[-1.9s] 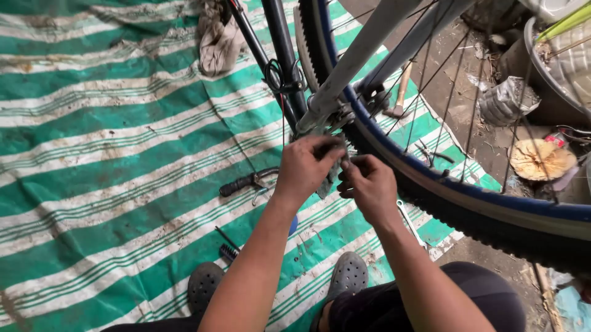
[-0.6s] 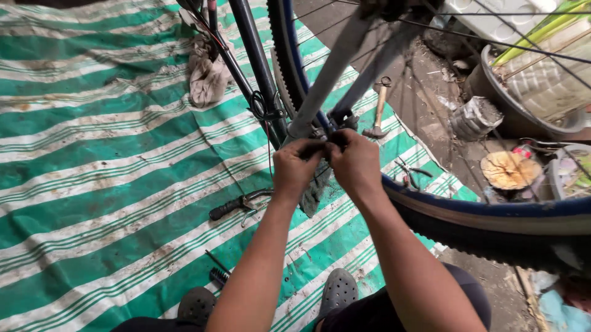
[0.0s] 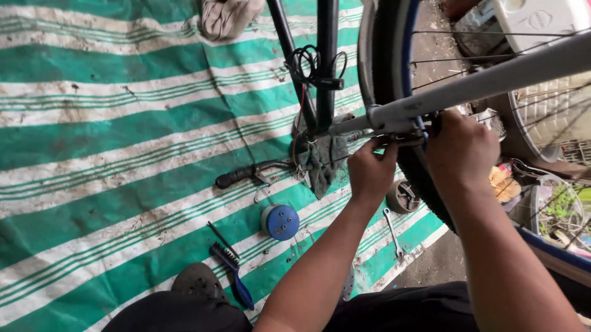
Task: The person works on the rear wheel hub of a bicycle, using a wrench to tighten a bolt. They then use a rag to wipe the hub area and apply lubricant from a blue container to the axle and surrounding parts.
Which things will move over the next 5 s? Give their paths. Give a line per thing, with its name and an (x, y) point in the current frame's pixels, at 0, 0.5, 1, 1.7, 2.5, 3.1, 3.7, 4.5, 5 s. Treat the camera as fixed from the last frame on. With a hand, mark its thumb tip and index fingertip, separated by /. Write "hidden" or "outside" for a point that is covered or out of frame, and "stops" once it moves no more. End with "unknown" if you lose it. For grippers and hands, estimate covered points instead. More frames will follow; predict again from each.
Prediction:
left hand: (394, 145)/(387, 144) (397, 150)/(398, 143) (395, 147)/(397, 143) (399, 141)/(399, 139) (403, 142)/(399, 149) (396, 137)/(397, 147) (394, 141)/(395, 154) (384, 142)/(384, 145) (392, 152)/(387, 139)
right hand: (439, 120)/(446, 128) (440, 126)/(440, 116) (444, 127)/(451, 119) (443, 133)/(434, 122) (423, 145)/(421, 127) (421, 148)/(425, 128) (421, 149)/(423, 130) (417, 152)/(420, 126) (416, 148)/(417, 127)

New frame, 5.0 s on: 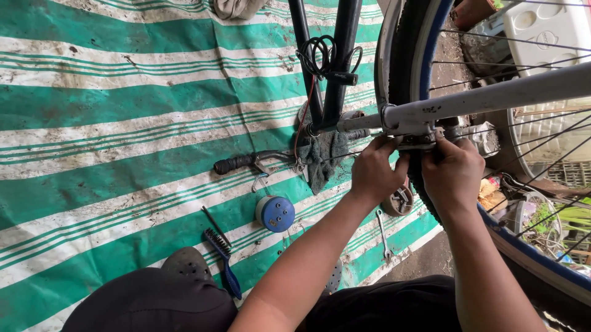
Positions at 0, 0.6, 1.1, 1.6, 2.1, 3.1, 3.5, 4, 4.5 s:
left hand: (406, 153)/(402, 140) (394, 145)/(397, 142) (395, 149)/(396, 141) (404, 149)/(401, 141) (406, 151)/(403, 141) (381, 145)/(371, 132) (363, 122)/(345, 113) (360, 122)/(349, 123) (362, 128)/(354, 133)
right hand: (429, 151)/(432, 131) (433, 151)/(434, 133) (432, 153)/(430, 145) (423, 148)/(431, 146) (426, 153)/(433, 150) (391, 175)/(413, 158) (376, 153)/(362, 155) (386, 144)/(364, 150) (385, 139)/(362, 146)

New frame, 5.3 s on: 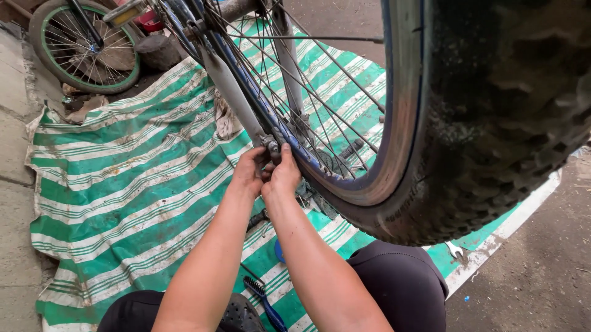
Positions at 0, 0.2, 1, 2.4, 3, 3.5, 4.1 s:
black brake pad with threaded post: hidden hidden hidden hidden (302, 130) (300, 196) (306, 203)
left hand: (264, 147)/(266, 150) (266, 146)/(267, 149) (285, 145)/(287, 148) (286, 140)/(291, 136) (254, 141)/(259, 139) (282, 182)/(285, 183) (314, 200)/(309, 202)
right hand: (290, 144)/(279, 154) (293, 144)/(281, 148) (291, 143)/(292, 137) (298, 137)/(302, 139) (309, 138)/(308, 136) (303, 206)/(313, 209) (310, 205)/(311, 213)

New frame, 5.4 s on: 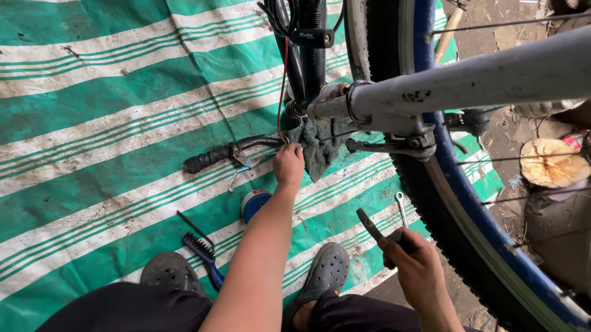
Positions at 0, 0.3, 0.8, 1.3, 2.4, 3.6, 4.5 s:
black brake pad with threaded post: (373, 230) (370, 223) (369, 250) (390, 314) (391, 327) (389, 304) (388, 306)
small metal washer: hidden hidden hidden (380, 312) outside outside (372, 315)
left hand: (299, 149)/(297, 148) (319, 150)/(317, 147) (371, 224)/(376, 206) (375, 324)/(390, 304) outside outside/(401, 330) (364, 323)/(371, 309)
right hand: (382, 239)/(382, 255) (383, 235)/(376, 232) (389, 268)/(394, 274) (395, 322)/(403, 329) outside/(384, 317) (395, 331)/(385, 290) (389, 330)/(380, 295)

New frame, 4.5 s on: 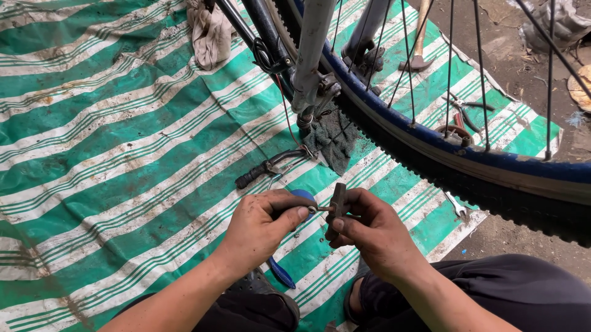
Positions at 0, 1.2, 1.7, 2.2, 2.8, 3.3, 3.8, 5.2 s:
black brake pad with threaded post: (336, 209) (324, 217) (327, 216) (324, 217) (325, 217) (320, 221) (314, 208) (323, 205)
small metal washer: (312, 209) hidden hidden hidden (318, 216) (321, 223) hidden hidden
left hand: (303, 212)/(314, 208) (309, 227)/(323, 216) (308, 225)/(319, 207) (307, 228)/(320, 215) (306, 227)/(316, 216) (310, 227)/(321, 215) (313, 230)/(324, 221) (316, 230)/(319, 223)
right hand: (336, 223)/(333, 206) (327, 231)/(318, 217) (329, 230)/(324, 215) (327, 231)/(321, 216) (332, 229)/(323, 214) (332, 234)/(312, 209) (326, 233)/(320, 218) (325, 229)/(325, 216)

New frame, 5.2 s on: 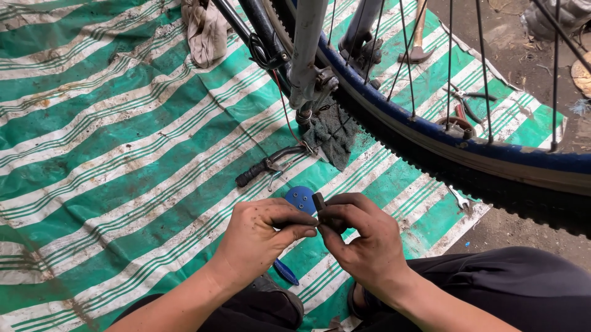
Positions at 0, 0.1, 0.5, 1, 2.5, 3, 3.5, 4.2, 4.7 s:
black brake pad with threaded post: (320, 207) (321, 207) (319, 210) (321, 216) (322, 207) (331, 195) (372, 66) hidden hidden
small metal washer: hidden hidden hidden (321, 218) (317, 208) (325, 198) hidden hidden hidden
left hand: (313, 231)/(316, 224) (313, 233)/(316, 224) (310, 232)/(312, 224) (313, 224)/(318, 213) (311, 215)/(315, 204) (327, 197)/(329, 190) (325, 118)/(321, 108) (354, 105)/(349, 91) (350, 104)/(350, 90)
right hand: (323, 231)/(322, 218) (324, 231)/(323, 219) (321, 230)/(321, 221) (325, 225)/(318, 212) (326, 223)/(324, 198) (325, 203)/(327, 180) (375, 85)/(382, 73) (381, 58)/(385, 52) (379, 62)/(375, 54)

